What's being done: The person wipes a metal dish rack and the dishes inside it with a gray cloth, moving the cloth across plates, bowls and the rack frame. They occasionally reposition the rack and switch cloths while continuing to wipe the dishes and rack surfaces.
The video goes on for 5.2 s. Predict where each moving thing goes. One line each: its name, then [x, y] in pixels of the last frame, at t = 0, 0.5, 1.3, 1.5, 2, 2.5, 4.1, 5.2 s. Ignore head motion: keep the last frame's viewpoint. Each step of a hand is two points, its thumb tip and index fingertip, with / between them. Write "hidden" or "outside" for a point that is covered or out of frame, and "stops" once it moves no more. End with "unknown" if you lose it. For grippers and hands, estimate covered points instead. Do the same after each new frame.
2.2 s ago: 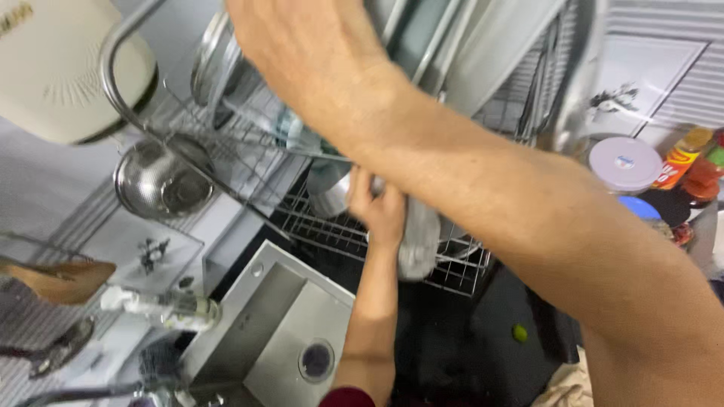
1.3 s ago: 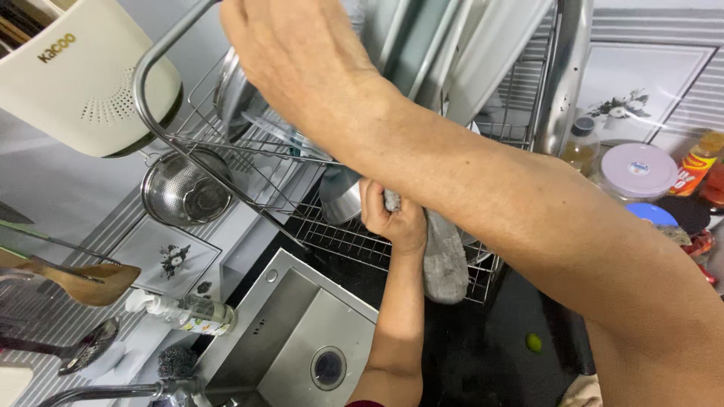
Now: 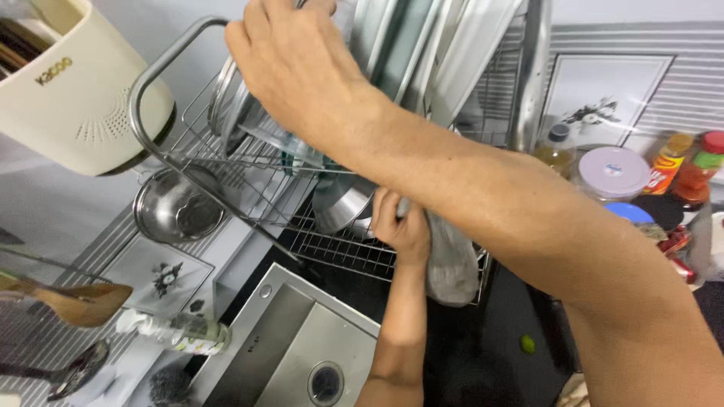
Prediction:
gray cloth: [449, 260] [409, 262] [439, 347] [441, 348] [402, 214] [430, 202] [445, 198] [438, 236]
left hand: [415, 189]/[403, 182] [369, 242]/[393, 204] [409, 316]/[421, 285] [420, 318]/[427, 289] [375, 218]/[380, 207] [424, 193]/[420, 186] [451, 198]/[449, 187] [421, 187]/[432, 162]

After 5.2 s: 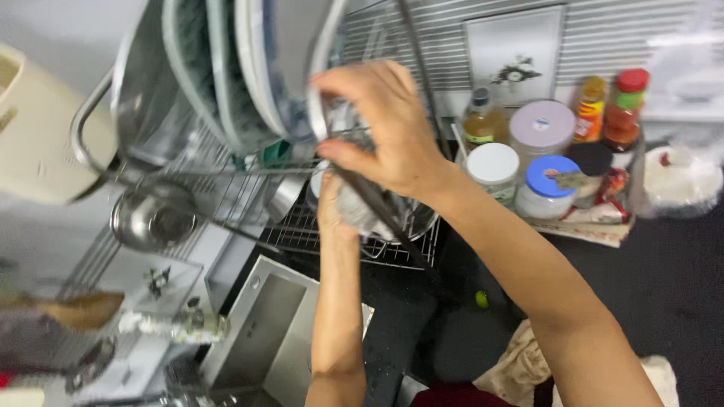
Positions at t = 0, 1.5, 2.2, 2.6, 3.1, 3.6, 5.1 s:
gray cloth: [364, 209] [354, 156] [346, 185] [316, 236] [340, 155] [336, 175] [292, 200]
left hand: [339, 167]/[349, 142] [329, 126]/[333, 117] [328, 169]/[328, 156] [298, 221]/[301, 204] [305, 113]/[320, 111] [313, 142]/[320, 128] [267, 184]/[272, 171]
right hand: [306, 143]/[308, 75] [382, 97]/[381, 71] [396, 82]/[392, 63] [397, 75]/[395, 58] [397, 76]/[398, 55] [397, 69]/[400, 49] [407, 84]/[411, 60]

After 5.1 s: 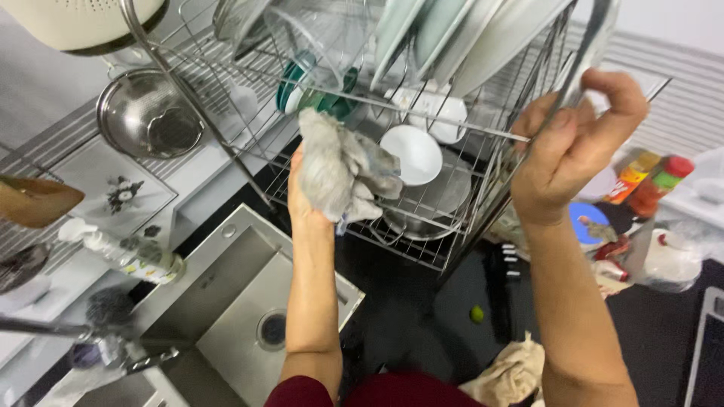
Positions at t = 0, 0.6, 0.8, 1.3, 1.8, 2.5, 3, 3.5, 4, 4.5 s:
gray cloth: [339, 170] [339, 218] [339, 218] [326, 171] [358, 140] [338, 135] [357, 142] [354, 146] [362, 154] [355, 149]
left hand: [320, 142]/[329, 131] [317, 192]/[336, 172] [299, 187]/[331, 173] [313, 141]/[323, 130] [336, 89]/[346, 87] [330, 127]/[328, 100] [345, 97]/[353, 90] [341, 96]/[355, 97] [347, 115]/[356, 105] [341, 109]/[345, 97]
right hand: [567, 108]/[590, 88] [551, 118]/[585, 95] [378, 184]/[370, 175] [410, 179]/[417, 172] [357, 184]/[379, 129] [350, 182]/[343, 157] [508, 77]/[504, 60] [500, 97]/[498, 77] [490, 91]/[490, 67] [478, 90]/[483, 74]

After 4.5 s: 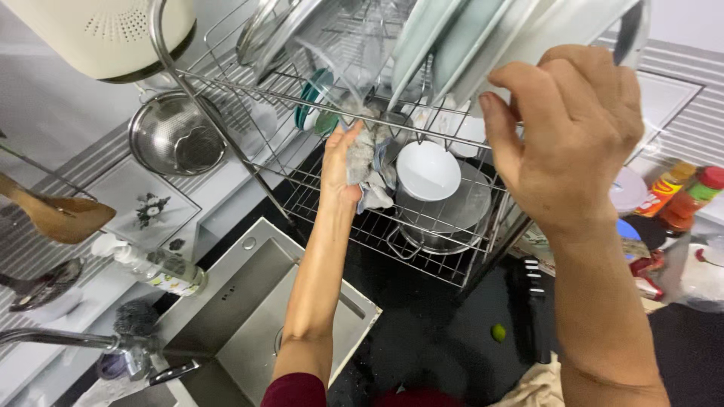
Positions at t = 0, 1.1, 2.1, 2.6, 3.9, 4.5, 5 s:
gray cloth: [371, 164] [363, 141] [326, 147] [303, 126] [322, 141] [321, 133] [339, 132]
left hand: [358, 125]/[361, 113] [322, 84]/[345, 81] [292, 110]/[296, 101] [300, 121]/[298, 114] [316, 125]/[313, 117] [320, 120]/[322, 116] [327, 112]/[330, 109]
right hand: [497, 109]/[502, 93] [514, 105]/[518, 89] [520, 91]/[533, 89] [517, 101]/[522, 98] [493, 109]/[508, 111] [503, 104]/[508, 105] [488, 91]/[505, 101]

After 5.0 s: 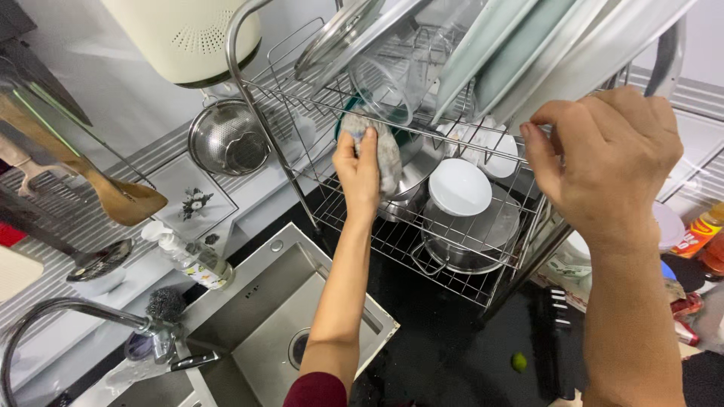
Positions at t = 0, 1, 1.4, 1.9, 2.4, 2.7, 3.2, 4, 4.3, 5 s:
gray cloth: [378, 150] [388, 159] [369, 164] [370, 222] [345, 200] [344, 154] [349, 141] [341, 147] [305, 129] [304, 132]
left hand: [369, 131]/[372, 128] [390, 145]/[391, 134] [391, 160]/[391, 150] [328, 195]/[366, 184] [308, 180]/[342, 169] [335, 141]/[334, 127] [355, 135]/[352, 134] [346, 130]/[344, 132] [299, 118]/[296, 122] [283, 116]/[280, 123]
right hand: [530, 121]/[546, 132] [525, 128]/[542, 139] [532, 117]/[547, 133] [547, 116]/[552, 127] [559, 125]/[564, 132] [565, 123]/[567, 125] [564, 132]/[565, 134] [571, 148]/[571, 139] [566, 141]/[570, 136] [572, 152]/[574, 142]

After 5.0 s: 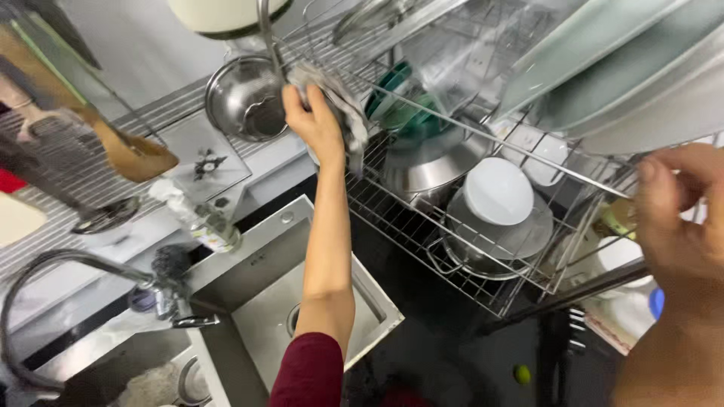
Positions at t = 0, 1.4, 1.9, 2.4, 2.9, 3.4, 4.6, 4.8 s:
gray cloth: [334, 107] [347, 119] [404, 241] [608, 263] [462, 141] [461, 130] [481, 176] [509, 187]
flat metal lid: [413, 25] [413, 25] [413, 25] [413, 25] [392, 30] [368, 35] [394, 43] [393, 42]
left hand: [313, 86]/[309, 94] [339, 84]/[331, 83] [381, 210]/[378, 178] [380, 146]/[375, 142] [363, 33]/[401, 26] [307, 81]/[401, 37] [323, 115]/[393, 74] [324, 108]/[393, 73]
right hand: [650, 183]/[655, 173] [643, 167]/[647, 156] [433, 283]/[462, 216] [623, 286]/[660, 258] [480, 160]/[487, 111] [383, 99]/[387, 82] [445, 154]/[457, 128] [484, 160]/[496, 138]

